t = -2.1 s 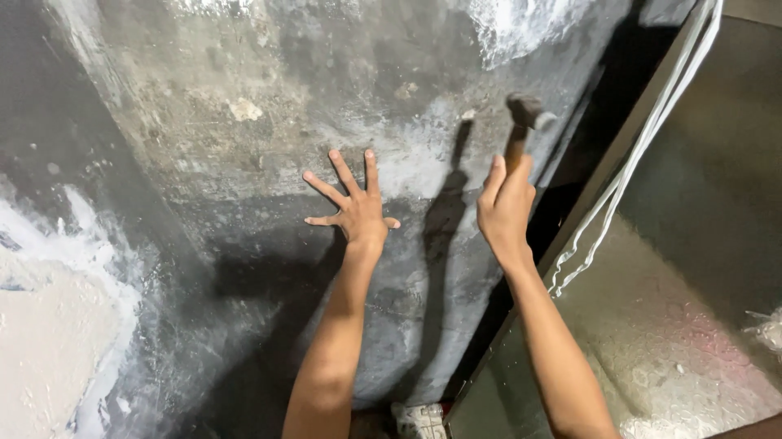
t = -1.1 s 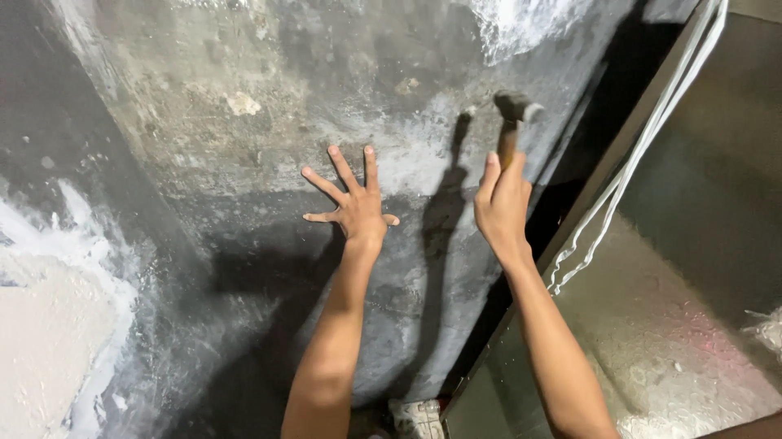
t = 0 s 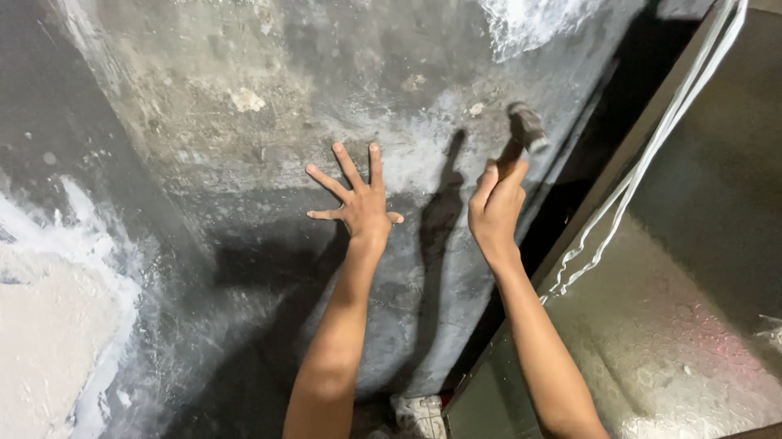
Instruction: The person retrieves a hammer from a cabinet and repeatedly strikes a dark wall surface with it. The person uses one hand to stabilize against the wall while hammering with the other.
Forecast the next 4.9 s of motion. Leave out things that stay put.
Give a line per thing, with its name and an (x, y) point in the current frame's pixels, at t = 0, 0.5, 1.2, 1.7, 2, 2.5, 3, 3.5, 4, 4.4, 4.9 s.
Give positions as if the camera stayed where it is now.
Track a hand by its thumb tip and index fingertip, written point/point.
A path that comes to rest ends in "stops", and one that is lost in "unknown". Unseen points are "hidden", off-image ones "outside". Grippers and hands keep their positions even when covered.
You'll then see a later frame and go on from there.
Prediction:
ball-peen hammer with wooden handle: (516, 145) (486, 133) (487, 144) (522, 137) (502, 134) (542, 152) (492, 132) (533, 139) (486, 131) (496, 125) (547, 135)
right hand: (491, 165)/(497, 163) (472, 156)/(484, 160) (475, 163)/(488, 164) (500, 164)/(506, 166) (490, 164)/(498, 171) (507, 166)/(514, 161) (480, 158)/(494, 164) (505, 163)/(508, 163) (473, 157)/(487, 165) (483, 155)/(495, 163) (515, 155)/(519, 159)

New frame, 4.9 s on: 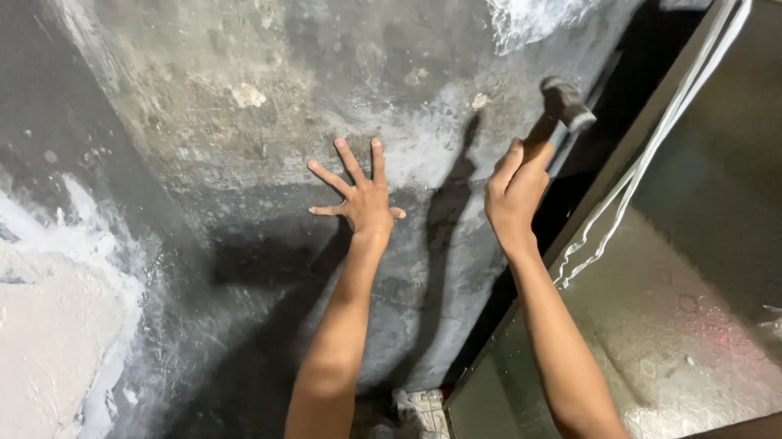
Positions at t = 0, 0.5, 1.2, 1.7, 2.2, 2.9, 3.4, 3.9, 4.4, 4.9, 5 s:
ball-peen hammer with wooden handle: (547, 124) (491, 126) (554, 109) (443, 130) (436, 132) (439, 122) (485, 131) (439, 130) (494, 124) (454, 115) (475, 109)
left hand: (403, 214)/(377, 139) (404, 214)/(380, 138) (403, 214)/(379, 139) (397, 216)/(375, 142) (376, 212)/(376, 143) (393, 217)/(375, 148) (385, 214)/(379, 141) (398, 217)/(379, 143) (381, 209)/(383, 137) (401, 212)/(382, 137) (401, 212)/(382, 139)
right hand: (515, 145)/(519, 150) (479, 153)/(495, 156) (523, 136)/(529, 148) (433, 156)/(446, 160) (431, 162)/(445, 166) (434, 153)/(451, 161) (464, 155)/(473, 152) (433, 158)/(451, 163) (468, 152)/(477, 148) (446, 145)/(464, 148) (463, 142)/(471, 146)

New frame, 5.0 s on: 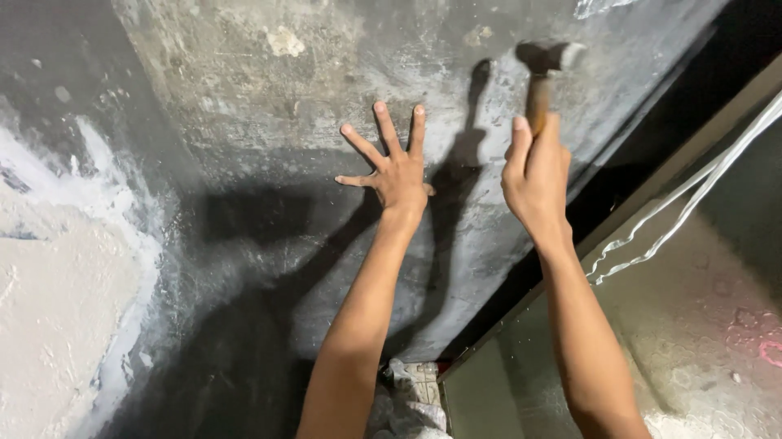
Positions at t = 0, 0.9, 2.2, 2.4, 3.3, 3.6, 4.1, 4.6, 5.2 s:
ball-peen hammer with wooden handle: (539, 85) (487, 103) (497, 103) (531, 101) (510, 93) (502, 95) (531, 113) (499, 94) (549, 101)
left hand: (429, 193)/(420, 109) (406, 188)/(418, 109) (414, 194)/(414, 117) (421, 199)/(417, 118) (426, 193)/(421, 112) (428, 193)/(420, 112) (404, 186)/(422, 107) (431, 193)/(421, 111) (432, 195)/(421, 112)
right hand: (519, 123)/(526, 129) (476, 135)/(493, 144) (479, 134)/(496, 139) (506, 135)/(517, 144) (501, 130)/(515, 138) (491, 130)/(507, 135) (512, 144)/(523, 152) (491, 130)/(510, 138) (523, 124)/(533, 122)

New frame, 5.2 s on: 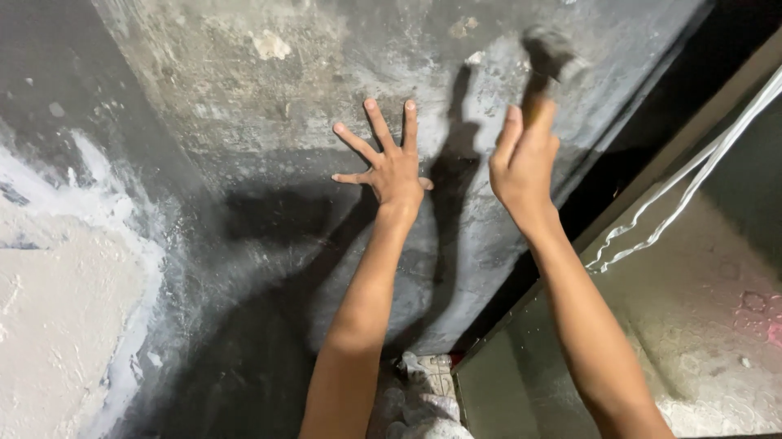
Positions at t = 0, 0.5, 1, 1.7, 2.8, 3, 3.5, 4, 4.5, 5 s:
ball-peen hammer with wooden handle: (538, 83) (509, 80) (559, 85) (512, 86) (493, 84) (524, 88) (501, 86) (531, 97) (487, 84) (514, 89)
right hand: (512, 108)/(522, 105) (497, 119)/(509, 124) (526, 109)/(533, 113) (492, 115)/(511, 114) (487, 121)/(503, 130) (499, 109)/(511, 109) (490, 122)/(504, 124) (504, 111)/(511, 115) (480, 119)/(497, 127) (495, 117)/(510, 122)

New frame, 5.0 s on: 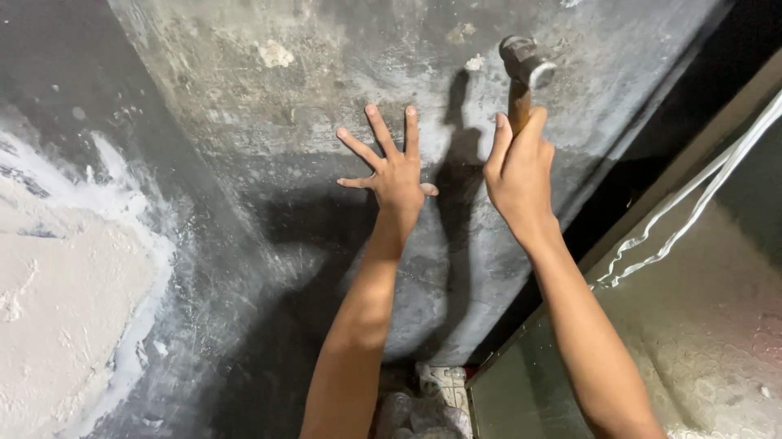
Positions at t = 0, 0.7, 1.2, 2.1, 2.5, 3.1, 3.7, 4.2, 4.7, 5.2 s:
ball-peen hammer with wooden handle: (519, 90) (527, 112) (508, 81) (510, 86) (506, 91) (548, 95) (551, 81) (502, 90) (539, 84) (503, 91)
left hand: (439, 194)/(413, 108) (456, 164)/(422, 72) (427, 155)/(429, 42) (430, 155)/(435, 44) stops
right hand: (500, 118)/(516, 123) (506, 129)/(519, 131) (501, 118)/(515, 127) (496, 118)/(516, 127) (492, 118)/(509, 123) (520, 112)/(533, 115) (526, 118)/(536, 125) (487, 118)/(506, 123) (516, 123)/(528, 128) (487, 116)/(506, 119)

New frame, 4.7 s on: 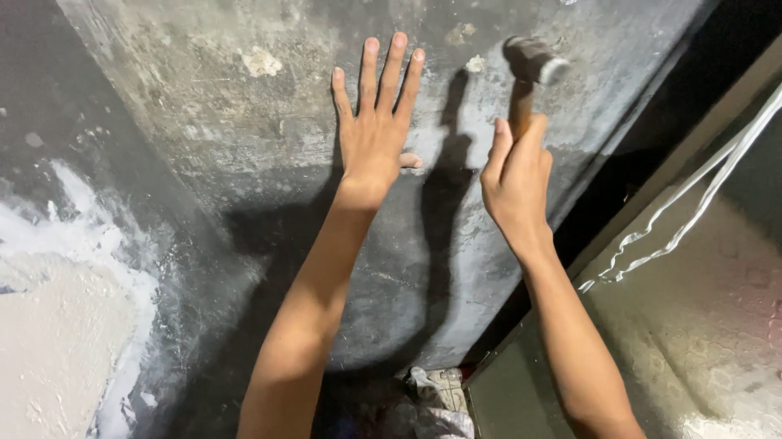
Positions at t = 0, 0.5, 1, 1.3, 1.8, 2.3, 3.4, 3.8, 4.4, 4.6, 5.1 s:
ball-peen hammer with wooden handle: (523, 90) (486, 98) (526, 78) (515, 79) (532, 98) (505, 84) (519, 82) (569, 82) (511, 80) (512, 98) (507, 87)
right hand: (502, 130)/(513, 134) (472, 123)/(491, 126) (509, 127)/(525, 132) (501, 127)/(517, 130) (499, 113)/(512, 113) (490, 122)/(507, 127) (502, 122)/(515, 125) (530, 129)/(536, 129) (493, 117)/(511, 123) (489, 116)/(504, 113) (487, 124)/(502, 129)

